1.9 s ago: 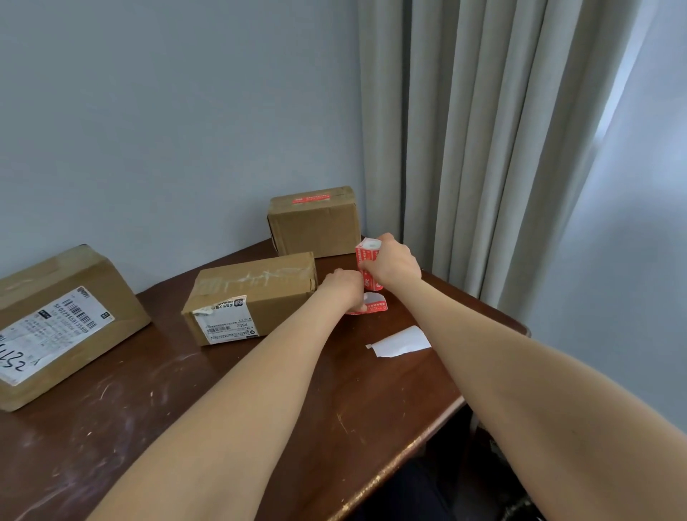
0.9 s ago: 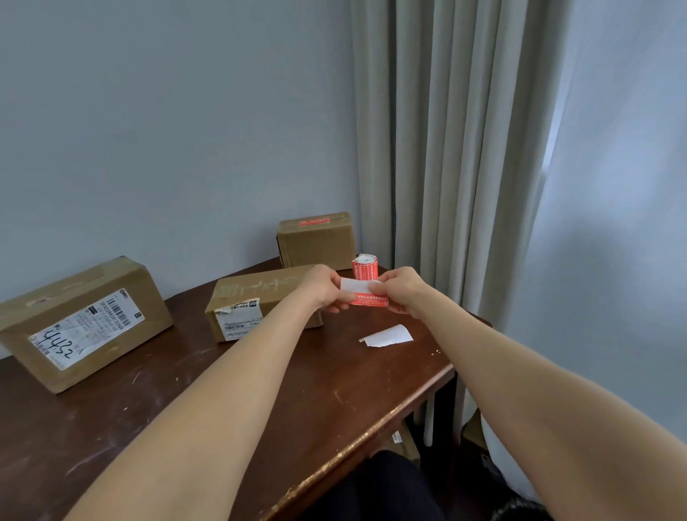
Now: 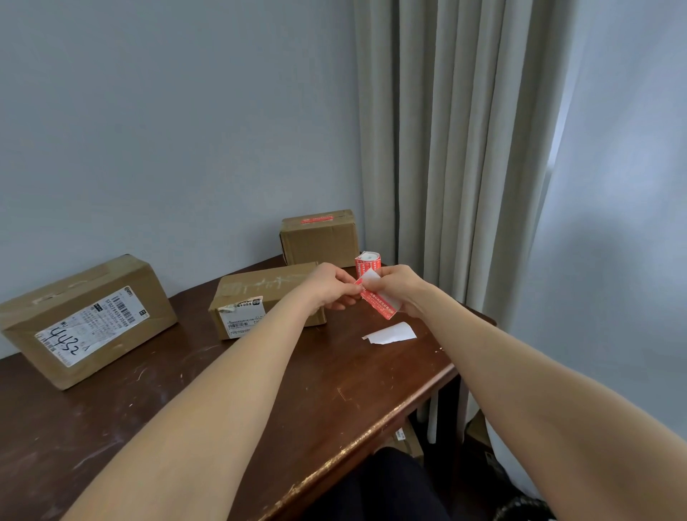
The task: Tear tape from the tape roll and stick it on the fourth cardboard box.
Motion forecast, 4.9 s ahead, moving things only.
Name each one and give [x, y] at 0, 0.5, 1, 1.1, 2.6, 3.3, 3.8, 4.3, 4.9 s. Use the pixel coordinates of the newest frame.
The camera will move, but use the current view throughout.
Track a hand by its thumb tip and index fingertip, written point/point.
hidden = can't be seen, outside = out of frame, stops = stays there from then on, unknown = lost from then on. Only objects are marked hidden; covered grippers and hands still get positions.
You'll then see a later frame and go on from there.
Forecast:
red tape strip: [377, 303] [346, 305] [345, 300] [347, 297] [345, 273] [345, 263] [341, 263] [334, 262] [321, 258]
narrow white backing paper: [384, 294] [355, 312] [352, 302] [350, 300] [374, 295] [356, 332] stops
left hand: [361, 289]/[360, 289] [354, 274]/[350, 274] [361, 275]/[359, 276] [360, 277]/[359, 277] [323, 252]/[327, 259] [334, 248]/[335, 248] [333, 258]/[332, 258] [295, 270]/[304, 263] [299, 260]/[301, 261]
right hand: [361, 285]/[365, 283] [362, 287]/[362, 289] [364, 281]/[362, 283] [365, 284]/[361, 283] [390, 302]/[388, 300] [369, 273]/[370, 288] [355, 270]/[356, 277] [350, 254]/[351, 261] [338, 250]/[342, 258]

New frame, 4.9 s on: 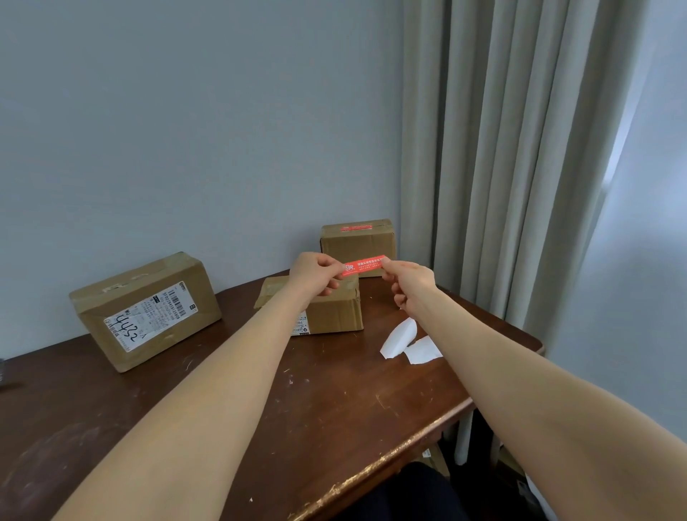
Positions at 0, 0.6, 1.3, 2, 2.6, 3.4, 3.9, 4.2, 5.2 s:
red tape strip: [364, 265] [333, 262] [322, 266] [319, 280] stops
left hand: [343, 266]/[344, 267] [312, 256]/[313, 258] [303, 263]/[302, 267] [308, 276]/[294, 282] [310, 281]/[292, 283] [309, 282]/[294, 285] [280, 274]/[295, 269] [283, 278]/[295, 272] [279, 284]/[299, 279]
right hand: [381, 259]/[384, 266] [367, 261]/[370, 265] [341, 261]/[347, 265] [336, 275]/[346, 279] [337, 276]/[343, 279] [336, 282]/[347, 282] [355, 272]/[344, 264] [354, 282]/[343, 271] [352, 285]/[345, 277]

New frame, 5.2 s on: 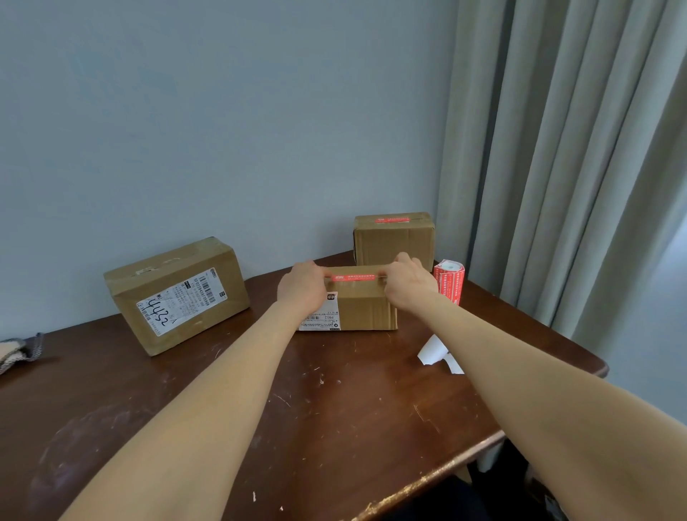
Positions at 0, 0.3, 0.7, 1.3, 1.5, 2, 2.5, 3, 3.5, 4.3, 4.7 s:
left hand: [311, 276]/[332, 272] [317, 277]/[332, 270] [313, 280]/[336, 272] [310, 284]/[337, 277] [309, 282]/[336, 275] [317, 275]/[327, 268] [341, 274]/[354, 270] [324, 278]/[349, 274] [316, 274]/[331, 263] [313, 276]/[336, 272] [315, 276]/[336, 269]
right hand: [389, 282]/[381, 273] [384, 285]/[375, 273] [385, 286]/[377, 275] [385, 284]/[376, 276] [383, 281]/[376, 275] [387, 274]/[385, 274] [366, 278]/[352, 273] [378, 281]/[363, 275] [385, 281]/[376, 269] [387, 278]/[376, 276] [385, 280]/[376, 275]

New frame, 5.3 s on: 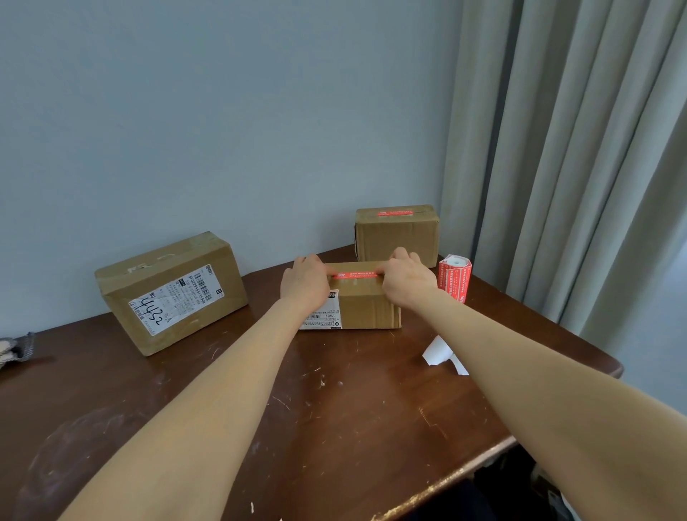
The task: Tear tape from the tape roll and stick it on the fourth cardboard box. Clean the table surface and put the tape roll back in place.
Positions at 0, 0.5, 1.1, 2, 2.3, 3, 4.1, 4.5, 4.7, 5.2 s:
low cardboard box with white label: [348, 297] [348, 297] [348, 297] [348, 292] [353, 273] [354, 259] [306, 263] [305, 261] [302, 255] [302, 255]
left hand: [315, 272]/[336, 264] [313, 274]/[331, 268] [314, 277]/[337, 269] [315, 272]/[289, 275] [308, 234]/[311, 261] [308, 230]/[304, 251] [277, 252]/[273, 253] [284, 253]/[287, 255] [298, 247]/[294, 243] [422, 283]/[413, 269]
right hand: [387, 276]/[379, 269] [389, 277]/[380, 272] [390, 280]/[378, 273] [381, 290]/[394, 280] [407, 232]/[411, 252] [402, 237]/[412, 251] [345, 265]/[349, 247] [343, 267]/[356, 244] [353, 261]/[351, 244] [439, 243]/[428, 243]

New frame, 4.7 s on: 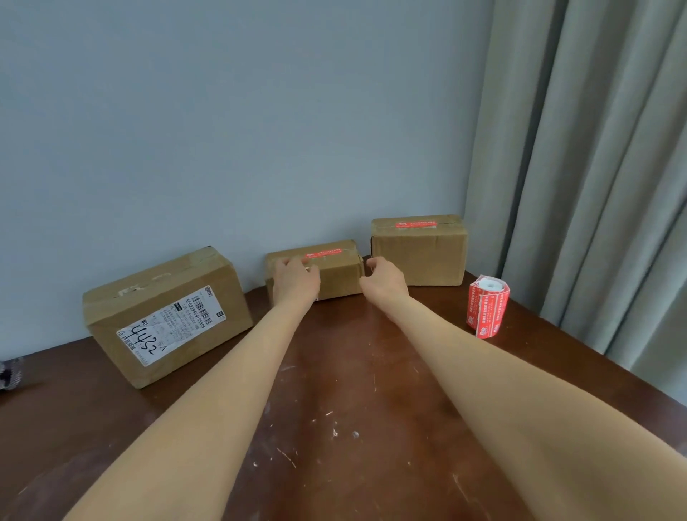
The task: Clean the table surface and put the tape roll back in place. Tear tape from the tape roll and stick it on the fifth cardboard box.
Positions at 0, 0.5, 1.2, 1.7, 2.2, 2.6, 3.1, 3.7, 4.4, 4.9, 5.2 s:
narrow white backing paper: [483, 398] [483, 398] [509, 416] [520, 448] hidden hidden hidden hidden hidden hidden hidden
wide white backing paper: [532, 435] [532, 435] [550, 460] [587, 478] outside outside hidden hidden hidden hidden hidden
left hand: [308, 264]/[303, 258] [452, 312]/[440, 294] [522, 413]/[505, 375] [550, 433]/[531, 404] [652, 375]/[655, 378] outside outside outside outside outside [584, 342]/[589, 336]
right hand: [369, 282]/[367, 261] [474, 266]/[460, 266] [522, 401]/[515, 390] [543, 390]/[533, 388] [648, 353]/[604, 368] outside outside outside outside outside [641, 337]/[637, 316]

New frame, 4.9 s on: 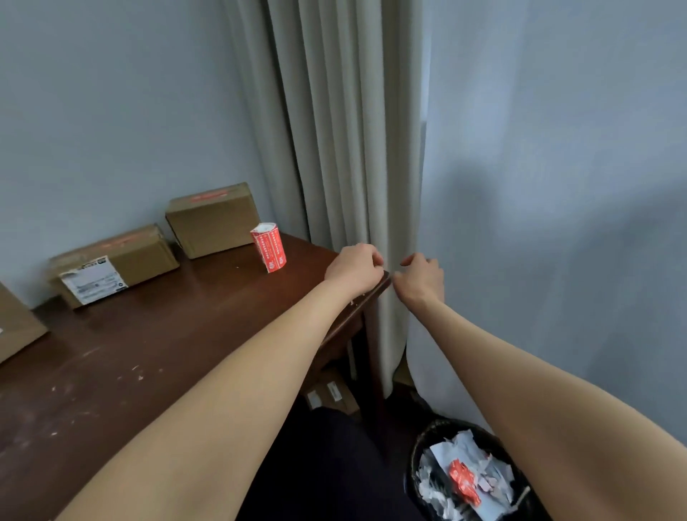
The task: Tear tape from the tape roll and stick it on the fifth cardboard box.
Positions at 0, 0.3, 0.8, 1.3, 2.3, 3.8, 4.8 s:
red tape roll: [269, 247] [269, 247] [270, 246] [273, 248] [279, 259] [278, 264] [278, 266]
left hand: [377, 264]/[383, 261] [306, 245]/[314, 242] [257, 247]/[245, 237] [263, 240]/[255, 232] [253, 241]/[252, 240] [253, 245]/[252, 239] [251, 241]/[253, 245]
right hand: [403, 271]/[406, 261] [342, 233]/[343, 223] [272, 240]/[282, 210] [265, 242]/[271, 210] [258, 248]/[255, 238] [258, 248]/[258, 241] [251, 242]/[257, 243]

